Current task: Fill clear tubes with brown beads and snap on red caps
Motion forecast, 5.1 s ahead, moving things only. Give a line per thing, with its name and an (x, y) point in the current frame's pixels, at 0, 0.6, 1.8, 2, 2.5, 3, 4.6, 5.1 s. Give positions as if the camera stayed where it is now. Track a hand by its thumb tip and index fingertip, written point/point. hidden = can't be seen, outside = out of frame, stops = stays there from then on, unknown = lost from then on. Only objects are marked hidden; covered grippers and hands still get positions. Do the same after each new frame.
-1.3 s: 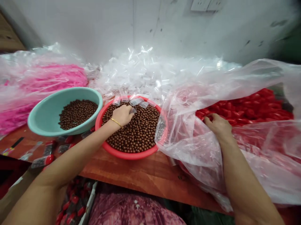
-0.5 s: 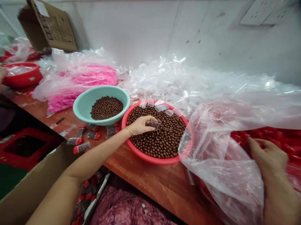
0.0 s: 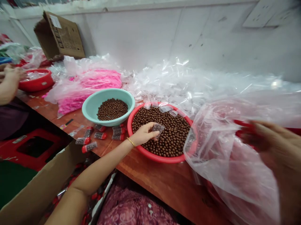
clear plastic tube: (159, 128) (156, 129) (156, 132) (155, 132) (154, 133) (153, 129) hidden hidden
red flip cap: (244, 127) (159, 124) (161, 120) (156, 122) (154, 127) (158, 125) hidden hidden
clear plastic tube: (148, 105) (148, 105) (148, 105) (148, 105) (148, 105) (148, 105) (147, 104) (152, 113)
left hand: (163, 134)/(161, 130) (158, 135)/(159, 130) (161, 138)/(162, 134) (160, 137)/(162, 129) (159, 139)/(158, 136) (161, 132)/(158, 132) (145, 102)/(152, 101) (148, 120)/(146, 122)
right hand: (232, 124)/(231, 121) (162, 131)/(160, 127) (160, 126)/(159, 132) (159, 127)/(154, 128) (153, 132)/(154, 123) (156, 133)/(154, 120) (235, 136)/(238, 133) (233, 136)/(237, 132)

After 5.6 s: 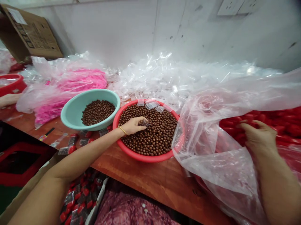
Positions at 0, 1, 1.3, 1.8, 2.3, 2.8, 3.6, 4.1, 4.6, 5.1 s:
clear plastic tube: (145, 123) (139, 130) (138, 129) (139, 130) (137, 130) (138, 131) (138, 135) (136, 131) (93, 144) hidden
red flip cap: hidden (147, 123) (146, 124) (143, 117) (136, 123) (137, 122) (138, 125) (138, 127) (99, 143) hidden
left hand: (145, 128)/(148, 124) (139, 136)/(141, 134) (138, 135)/(140, 134) (141, 135)/(142, 132) (141, 135)/(141, 132) (142, 136)/(142, 131) (145, 138)/(143, 140) (139, 131)/(140, 121) (98, 150)/(98, 138) (108, 130)/(113, 126)
right hand: (240, 121)/(249, 122) (145, 127)/(142, 124) (143, 133)/(143, 131) (146, 124)/(143, 123) (143, 128)/(136, 119) (141, 129)/(135, 121) (131, 127)/(128, 125) (132, 140)/(138, 126) (152, 118)/(157, 112) (164, 118)/(165, 116)

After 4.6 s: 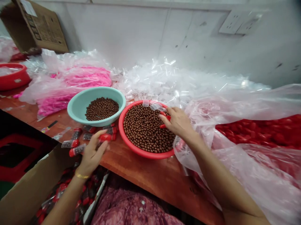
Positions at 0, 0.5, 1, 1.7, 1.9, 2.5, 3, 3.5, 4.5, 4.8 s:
clear plastic tube: (146, 103) (146, 103) (141, 108) (150, 121) (148, 123) (148, 132) (145, 132) (143, 132) (148, 134) (144, 128)
red flip cap: hidden (171, 117) (179, 114) (174, 112) (166, 113) (150, 122) (143, 125) (139, 123) (148, 127) (148, 125)
left hand: (107, 143)/(106, 132) (116, 126)/(121, 122) (140, 108)/(138, 110) (150, 126)/(153, 122) (150, 126)/(151, 122) (150, 136)/(151, 134) (152, 136)/(153, 133) (151, 136)/(149, 133) (153, 139)/(152, 132) (151, 130)/(150, 131)
right hand: (159, 117)/(163, 112) (168, 118)/(169, 117) (175, 117)/(177, 117) (175, 117)/(170, 118) (167, 117)/(163, 118) (153, 129)/(145, 123) (146, 133)/(143, 123) (144, 127)/(138, 124) (143, 123)/(138, 119) (145, 131)/(145, 120)

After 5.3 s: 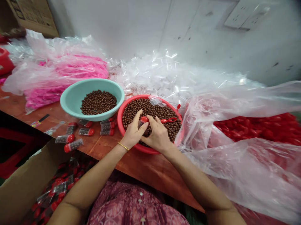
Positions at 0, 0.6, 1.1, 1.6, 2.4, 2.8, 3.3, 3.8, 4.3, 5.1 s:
clear plastic tube: (156, 101) (156, 101) (160, 102) (158, 103) (155, 113) (154, 117) (151, 122) stops
red flip cap: (167, 121) (167, 116) (176, 108) (168, 106) (178, 105) (177, 114) (160, 113) (157, 117) (158, 116) (155, 119)
left hand: (147, 123)/(145, 113) (83, 159)/(89, 151) (154, 102)/(159, 101) (159, 101)/(155, 102) (142, 119)/(140, 123) (152, 121)/(155, 118) (154, 124)/(153, 120) (154, 126)/(151, 121) (152, 124)/(150, 122) (153, 127)/(153, 122)
right hand: (139, 133)/(144, 114) (169, 119)/(168, 119) (172, 111)/(172, 110) (158, 110)/(156, 112) (175, 111)/(171, 107) (172, 114)/(171, 115) (163, 112)/(166, 115) (159, 118)/(157, 115) (162, 120)/(157, 116) (157, 123)/(153, 118)

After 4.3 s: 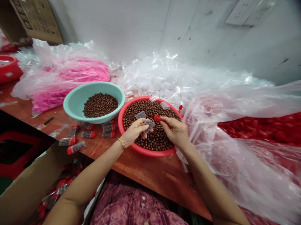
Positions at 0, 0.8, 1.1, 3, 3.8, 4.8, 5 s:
red flip cap: (158, 118) (154, 122) (153, 124) hidden hidden hidden hidden
clear plastic tube: (141, 115) (141, 115) (141, 115) (141, 113) hidden (149, 120) (147, 122)
handful of red caps: hidden hidden hidden hidden (172, 107) (159, 109) (157, 112)
left hand: (152, 126)/(150, 124) (153, 129)/(153, 124) (155, 133)/(153, 126) (138, 117)/(144, 118) (144, 122)/(145, 123) (151, 124)/(152, 118) (150, 129)/(150, 122)
right hand: (162, 122)/(158, 118) (157, 125)/(153, 120) (157, 130)/(150, 124) (221, 132)/(229, 128) (171, 114)/(170, 107) (165, 108)/(159, 108) (160, 117)/(158, 118)

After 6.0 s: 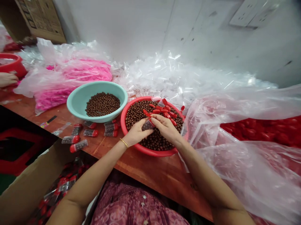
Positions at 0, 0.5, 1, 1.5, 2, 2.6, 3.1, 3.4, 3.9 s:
clear plastic tube: (148, 126) (148, 130) (150, 134) (146, 132) (145, 125) (142, 125) hidden hidden hidden
red flip cap: (148, 115) (148, 121) (151, 126) (146, 125) (150, 120) (143, 120) hidden hidden hidden
left hand: (153, 130)/(153, 122) (152, 134)/(154, 130) (151, 138)/(153, 133) (152, 134)/(149, 133) (154, 128)/(151, 127) (147, 124)/(146, 114) unknown
right hand: (150, 119)/(146, 120) (151, 126)/(147, 127) (154, 134)/(146, 126) (150, 133)/(147, 123) (147, 121)/(145, 116) (139, 134)/(144, 114) (169, 119)/(171, 120) (174, 119)/(172, 118) (181, 121)/(176, 119)

